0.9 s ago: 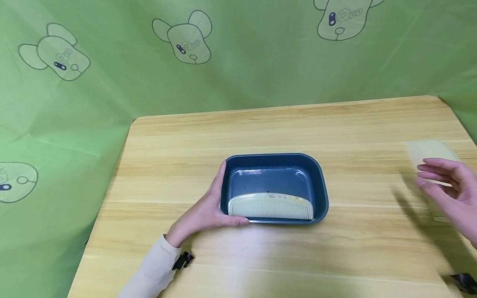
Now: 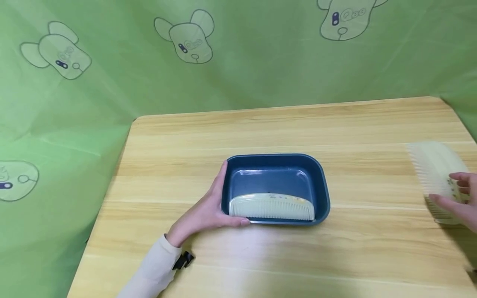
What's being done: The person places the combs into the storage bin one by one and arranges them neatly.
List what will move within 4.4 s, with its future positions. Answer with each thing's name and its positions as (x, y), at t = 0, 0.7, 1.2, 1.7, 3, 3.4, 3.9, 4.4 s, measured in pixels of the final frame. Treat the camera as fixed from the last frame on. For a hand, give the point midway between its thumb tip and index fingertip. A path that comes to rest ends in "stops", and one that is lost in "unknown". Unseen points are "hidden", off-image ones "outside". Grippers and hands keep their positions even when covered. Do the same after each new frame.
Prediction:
pale translucent comb: (438, 180) (435, 176) (427, 174) (410, 169) (355, 163) (332, 170) (305, 179) (289, 183)
right hand: (445, 182) (452, 179) (444, 174) (434, 170) (382, 168) (360, 170) (335, 178) (319, 179)

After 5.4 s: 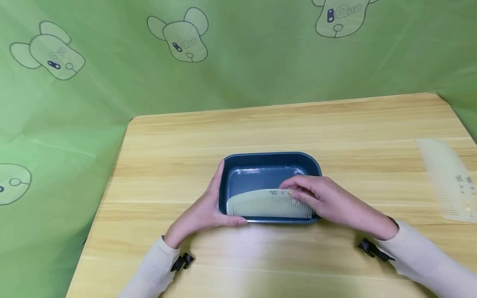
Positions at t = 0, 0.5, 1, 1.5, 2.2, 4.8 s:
right hand: (294, 191) (292, 195) (292, 195) (293, 196) (339, 178) unknown

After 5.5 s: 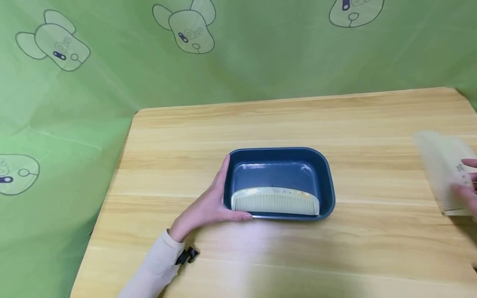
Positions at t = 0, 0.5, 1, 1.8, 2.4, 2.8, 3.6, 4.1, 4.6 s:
pale translucent comb: hidden (425, 162) (405, 154) (363, 159) (321, 177) (300, 185) (275, 199) stops

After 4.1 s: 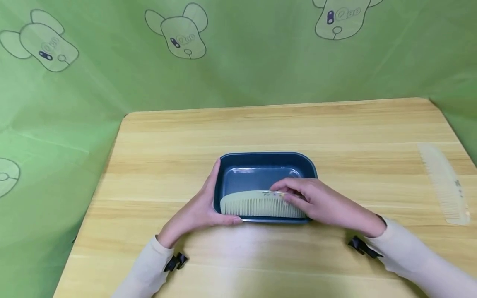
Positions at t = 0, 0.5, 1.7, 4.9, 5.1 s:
pale translucent comb: (446, 183) (446, 183) (446, 183) (412, 168) (402, 170)
right hand: (287, 194) (288, 195) (346, 178) (429, 171) (422, 172)

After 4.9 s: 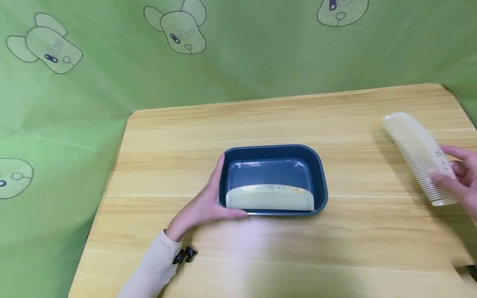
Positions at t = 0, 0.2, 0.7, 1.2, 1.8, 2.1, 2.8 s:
pale translucent comb: (422, 158) (410, 160) (381, 156) (345, 162) (310, 172) (292, 179) hidden
right hand: (440, 161) (433, 162) (407, 159) (373, 161) (341, 168) (322, 173) unknown

